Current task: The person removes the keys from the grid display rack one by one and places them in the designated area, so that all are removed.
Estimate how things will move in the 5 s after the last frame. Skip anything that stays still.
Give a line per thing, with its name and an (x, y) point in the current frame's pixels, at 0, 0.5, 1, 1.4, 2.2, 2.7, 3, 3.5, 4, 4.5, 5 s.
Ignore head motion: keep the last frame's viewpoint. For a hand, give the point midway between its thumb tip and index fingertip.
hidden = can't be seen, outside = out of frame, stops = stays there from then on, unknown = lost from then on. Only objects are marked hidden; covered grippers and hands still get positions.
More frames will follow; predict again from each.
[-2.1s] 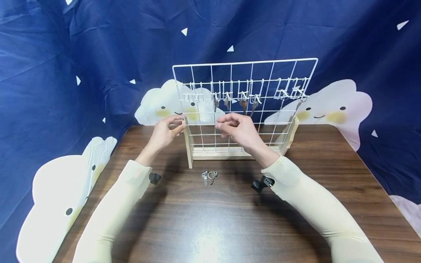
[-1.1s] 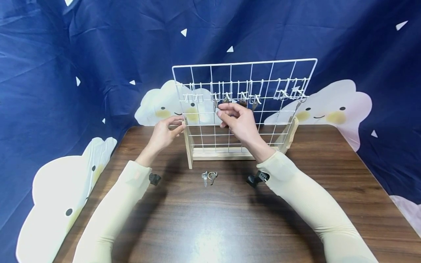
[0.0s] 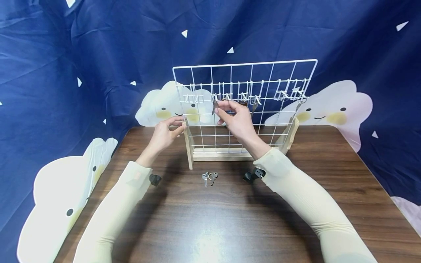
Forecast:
silver key on a ring: (215, 106) (215, 105) (214, 106) (213, 107) (215, 112) (216, 114) (215, 117) (217, 126) (221, 133) (223, 141) (223, 148)
right hand: (220, 107) (220, 107) (220, 107) (220, 106) (222, 111) (223, 112) (223, 115) (225, 124) (228, 131) (230, 138) (230, 145)

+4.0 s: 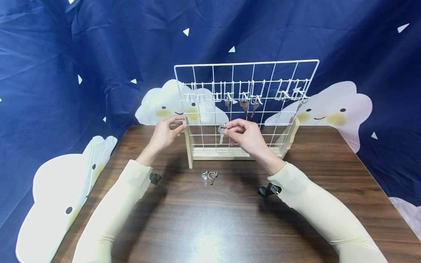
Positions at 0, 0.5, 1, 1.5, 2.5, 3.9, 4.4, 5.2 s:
silver key on a ring: (222, 132) (224, 140) (223, 147) (223, 156) (223, 169) (225, 176) stops
right hand: (229, 130) (231, 138) (230, 145) (229, 152) (229, 167) (231, 173) (233, 174) (234, 165)

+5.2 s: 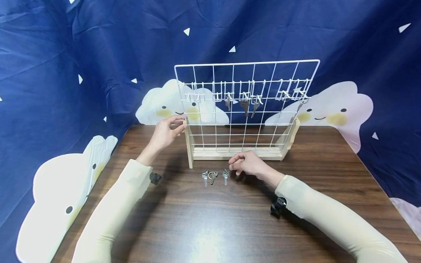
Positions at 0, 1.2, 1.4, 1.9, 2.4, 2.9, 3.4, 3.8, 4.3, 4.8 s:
right hand: (234, 165) (235, 150) (235, 148) (234, 137) (233, 129) (233, 122) (232, 112) (234, 108) stops

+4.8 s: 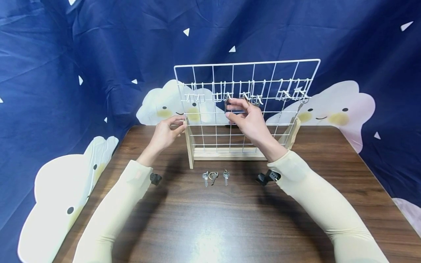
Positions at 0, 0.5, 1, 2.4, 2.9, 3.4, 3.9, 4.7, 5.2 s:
silver key on a ring: (228, 103) (228, 105) (228, 107) (230, 111) (231, 112) (230, 121) (231, 129) (233, 141) (234, 148)
right hand: (232, 108) (232, 107) (234, 106) (238, 110) (239, 110) (239, 118) (239, 126) (240, 138) (241, 145)

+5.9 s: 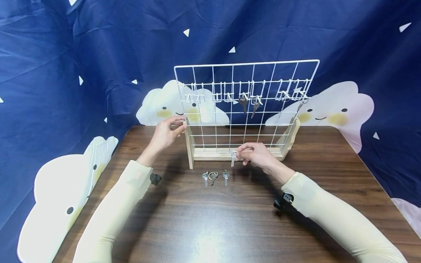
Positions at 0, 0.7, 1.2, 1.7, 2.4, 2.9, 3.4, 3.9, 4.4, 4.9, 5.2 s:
silver key on a ring: (234, 157) (234, 166) (235, 170) (236, 174) stops
right hand: (241, 153) (242, 164) (243, 169) (243, 171) (243, 172) (245, 168) (246, 159) (246, 150) (249, 140) (250, 134) (251, 130)

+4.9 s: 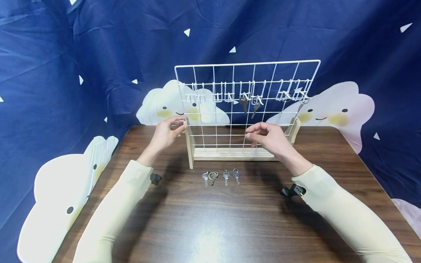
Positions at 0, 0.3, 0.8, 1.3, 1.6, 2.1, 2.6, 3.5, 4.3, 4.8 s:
right hand: (251, 134) (252, 130) (252, 121) (252, 112) (252, 108) (251, 106) (249, 104) (248, 105) (249, 108) (252, 110)

